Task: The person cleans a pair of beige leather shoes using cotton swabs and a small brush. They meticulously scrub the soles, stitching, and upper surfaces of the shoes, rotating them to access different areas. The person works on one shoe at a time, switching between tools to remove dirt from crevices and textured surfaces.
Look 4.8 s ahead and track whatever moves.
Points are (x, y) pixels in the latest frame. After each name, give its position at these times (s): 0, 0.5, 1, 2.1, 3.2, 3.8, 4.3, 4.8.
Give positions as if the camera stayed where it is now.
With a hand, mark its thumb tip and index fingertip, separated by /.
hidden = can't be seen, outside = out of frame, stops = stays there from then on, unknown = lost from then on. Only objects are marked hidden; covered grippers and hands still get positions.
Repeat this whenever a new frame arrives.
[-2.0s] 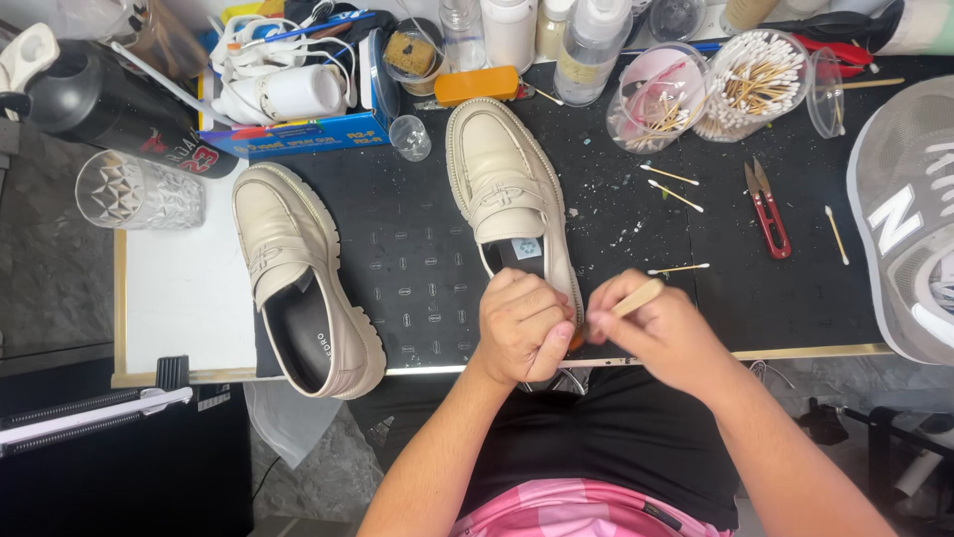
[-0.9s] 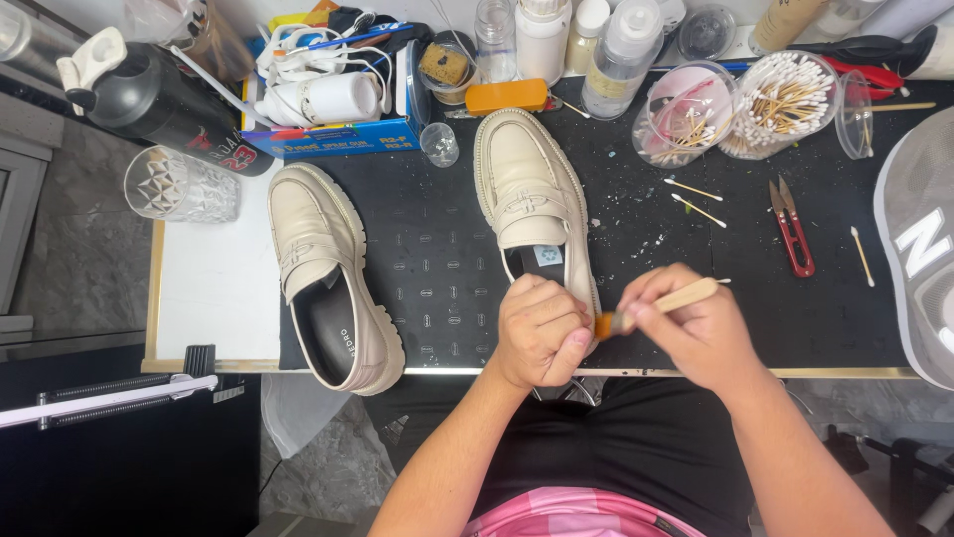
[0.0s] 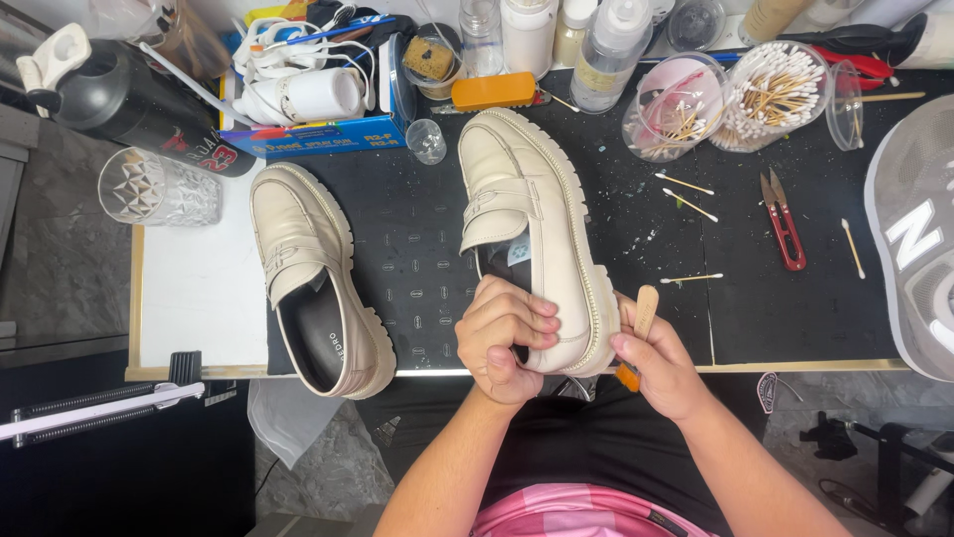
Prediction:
beige leather loafer: (529, 231) (536, 231) (551, 232) (558, 232) (554, 237) (538, 233) (541, 232) (546, 232)
small wooden-handled brush with orange bristles: (638, 337) (642, 315) (765, 234) (716, 268) stops
wooden cotton swab: (692, 277) (692, 277) (692, 277) (748, 124) (686, 16) (685, 159) (627, 357) (631, 369)
left hand: (503, 344)/(547, 340) (532, 350)/(557, 344) (617, 344)/(592, 349) (619, 336)/(596, 322) (613, 336)/(590, 332) (599, 352)/(567, 324) (580, 341)/(571, 322) (592, 329)/(576, 318)
right hand: (618, 338)/(589, 320) (627, 326)/(625, 329) (795, 232)/(816, 223) (720, 140)/(731, 132) (681, 27)/(682, 21) (663, 157)/(668, 156) (616, 358)/(626, 354) (610, 361)/(624, 360)

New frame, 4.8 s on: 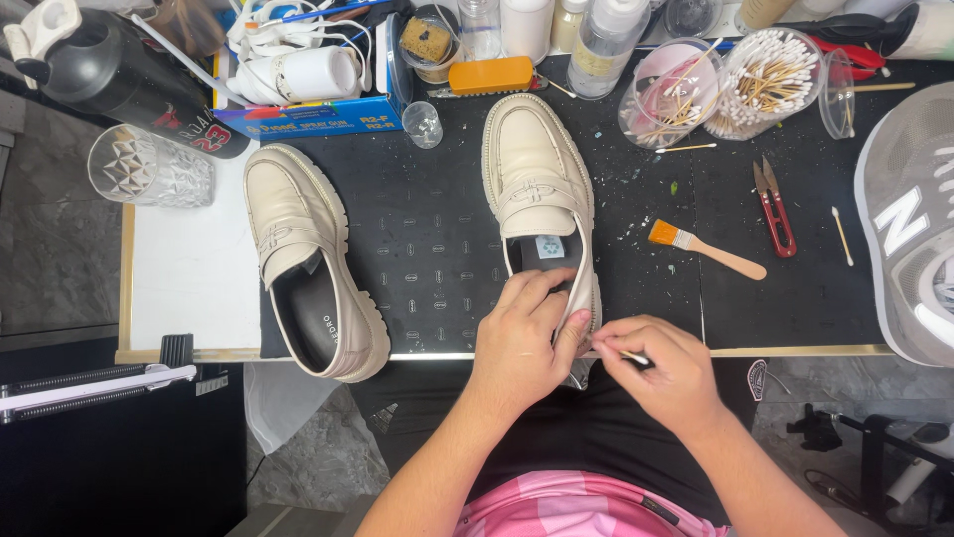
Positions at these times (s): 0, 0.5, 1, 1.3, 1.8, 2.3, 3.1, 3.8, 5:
wooden cotton swab: (623, 352) (629, 342) (631, 336) (635, 312) (630, 312) (622, 308) (679, 14) (662, 149) (575, 315)
left hand: (585, 313)/(569, 303) (593, 312)/(576, 303) (597, 311)/(581, 299) (591, 311)/(576, 302) (575, 312)/(569, 289) (558, 321)/(578, 293) (595, 303)/(568, 257) (573, 297)/(543, 288) (563, 294)/(536, 288)
right hand: (602, 346)/(615, 345) (607, 338)/(619, 336) (611, 332)/(625, 330) (610, 314)/(620, 312) (605, 309)/(618, 308) (600, 309)/(612, 307) (672, 12)/(666, 11) (653, 155)/(649, 145) (570, 328)/(575, 313)

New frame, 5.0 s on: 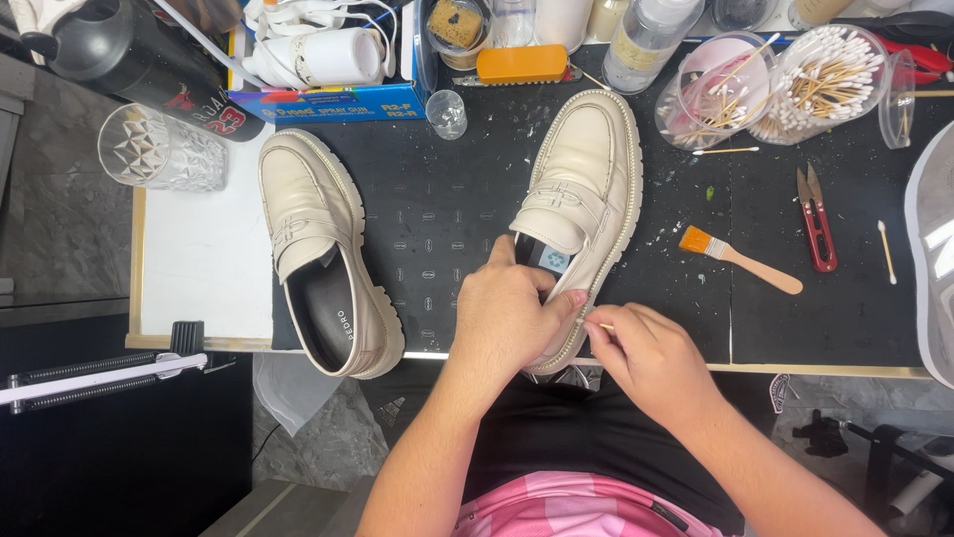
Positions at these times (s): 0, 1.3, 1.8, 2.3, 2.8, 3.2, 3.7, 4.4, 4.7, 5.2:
beige leather loafer: (572, 221) (577, 221) (584, 218) (583, 222) (580, 222) (583, 223) (582, 225) (586, 219) (588, 226) (574, 278)
wooden cotton swab: (599, 324) (601, 331) (606, 337) (597, 345) (608, 323) (594, 346) (605, 322) (597, 343) (632, 336) (663, 299)
left hand: (585, 298)/(556, 290) (587, 301)/(558, 298) (589, 304)/(559, 296) (590, 306)/(559, 297) (589, 307)/(557, 299) (590, 308)/(557, 300) (588, 308)/(555, 299) (592, 308)/(560, 297) (596, 316)/(550, 256) (593, 362)/(591, 339)
right hand: (590, 333)/(596, 319) (592, 337)/(596, 334) (591, 339)/(590, 345) (590, 340)/(584, 340) (593, 328)/(589, 329) (588, 340)/(587, 341) (591, 325)/(592, 333) (592, 340)/(587, 341) (630, 333)/(631, 337) (648, 385)/(711, 335)

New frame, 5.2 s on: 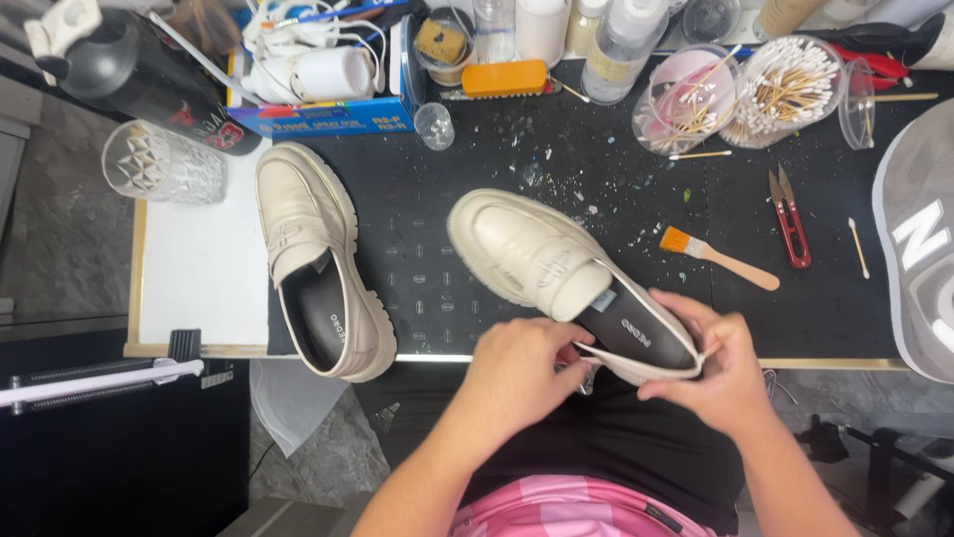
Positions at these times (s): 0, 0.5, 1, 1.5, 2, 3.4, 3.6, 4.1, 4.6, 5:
beige leather loafer: (569, 283) (560, 264) (569, 226) (573, 218) (577, 218) (569, 237) (575, 249) (594, 250) (587, 263) (538, 257)
wooden cotton swab: (655, 305) (685, 269) (717, 233) (695, 252) (692, 247) (680, 280) (700, 259) (751, 261) (765, 291) (736, 267)
left hand: (586, 363)/(585, 342) (579, 292)/(568, 280) (610, 252)/(577, 237) (606, 245)/(579, 233) (612, 245)/(585, 233) (602, 284)/(574, 271) (613, 273)/(574, 263) (506, 237)/(497, 201) (511, 323)/(441, 251) (461, 227)/(423, 202)
right hand: (642, 388)/(701, 340) (669, 277)/(685, 258) (697, 233)/(715, 234) (703, 250)/(703, 255) (687, 251)/(682, 249) (664, 279)/(669, 271) (683, 255)/(688, 249) (735, 253)/(737, 250) (770, 270)/(773, 271) (735, 264)/(732, 270)

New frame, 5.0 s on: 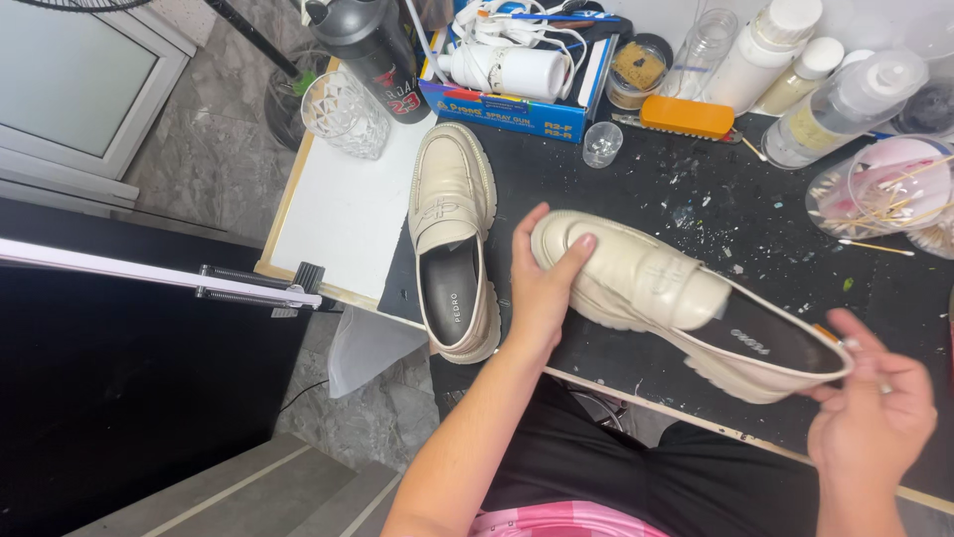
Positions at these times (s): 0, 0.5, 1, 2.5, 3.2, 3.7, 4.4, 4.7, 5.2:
beige leather loafer: (678, 301) (631, 275) (525, 250) (492, 230) stops
beige leather loafer: (453, 239) (438, 220) (383, 245) (689, 286) (723, 282) (701, 281) (692, 277) (682, 280) (684, 282)
wooden cotton swab: (868, 367) (721, 344) (586, 324) hidden hidden hidden hidden hidden hidden
wooden cotton swab: (876, 248) (876, 248) (876, 248) (876, 248) (903, 262) outside outside (874, 244) (832, 313)
left hand: (590, 248)/(550, 213) (493, 276)/(467, 263) (383, 278)/(376, 262) (617, 349)/(622, 337) (710, 327)/(723, 242) (693, 323)/(697, 243) (702, 324)/(692, 242) (688, 304)/(673, 235) (680, 309)/(687, 237)
right hand: (868, 363)/(862, 369) (693, 401)/(738, 368) (544, 377)/(589, 331) outside (887, 271)/(898, 265) (941, 186)/(946, 171) (934, 91)/(940, 95) (852, 250)/(843, 246) (812, 315)/(813, 312)

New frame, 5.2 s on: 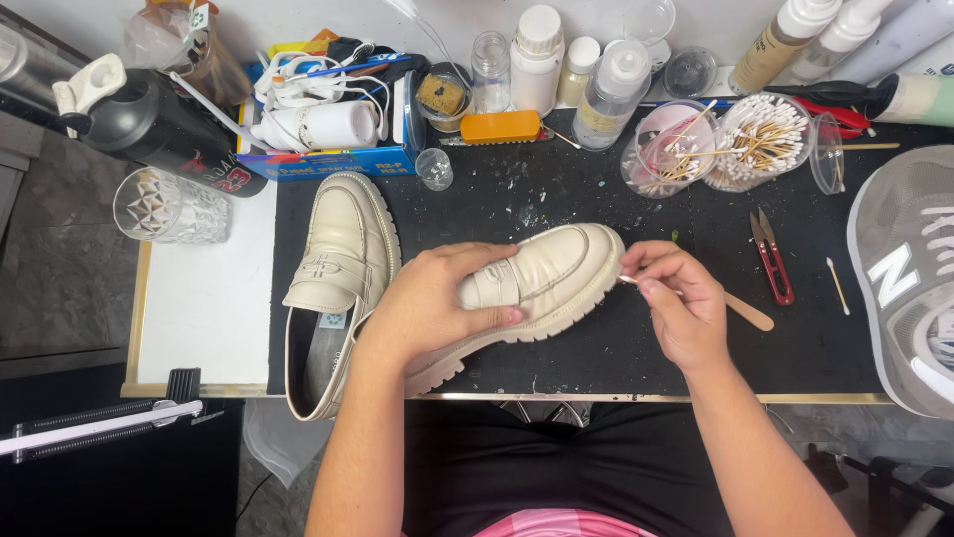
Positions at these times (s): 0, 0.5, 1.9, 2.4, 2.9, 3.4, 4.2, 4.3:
wooden cotton swab: (648, 285) (660, 292) (654, 242) (643, 245) (638, 250) (630, 259) (626, 262) (633, 253)
left hand: (521, 323)/(515, 251) (603, 320)/(577, 242) (607, 270)/(575, 255) (597, 267)/(572, 253) stops
right hand: (646, 285)/(645, 283) (661, 291)/(659, 288) (645, 247)/(650, 230) (629, 251)/(633, 241) (627, 255)/(631, 246) (622, 257)/(626, 250) stops

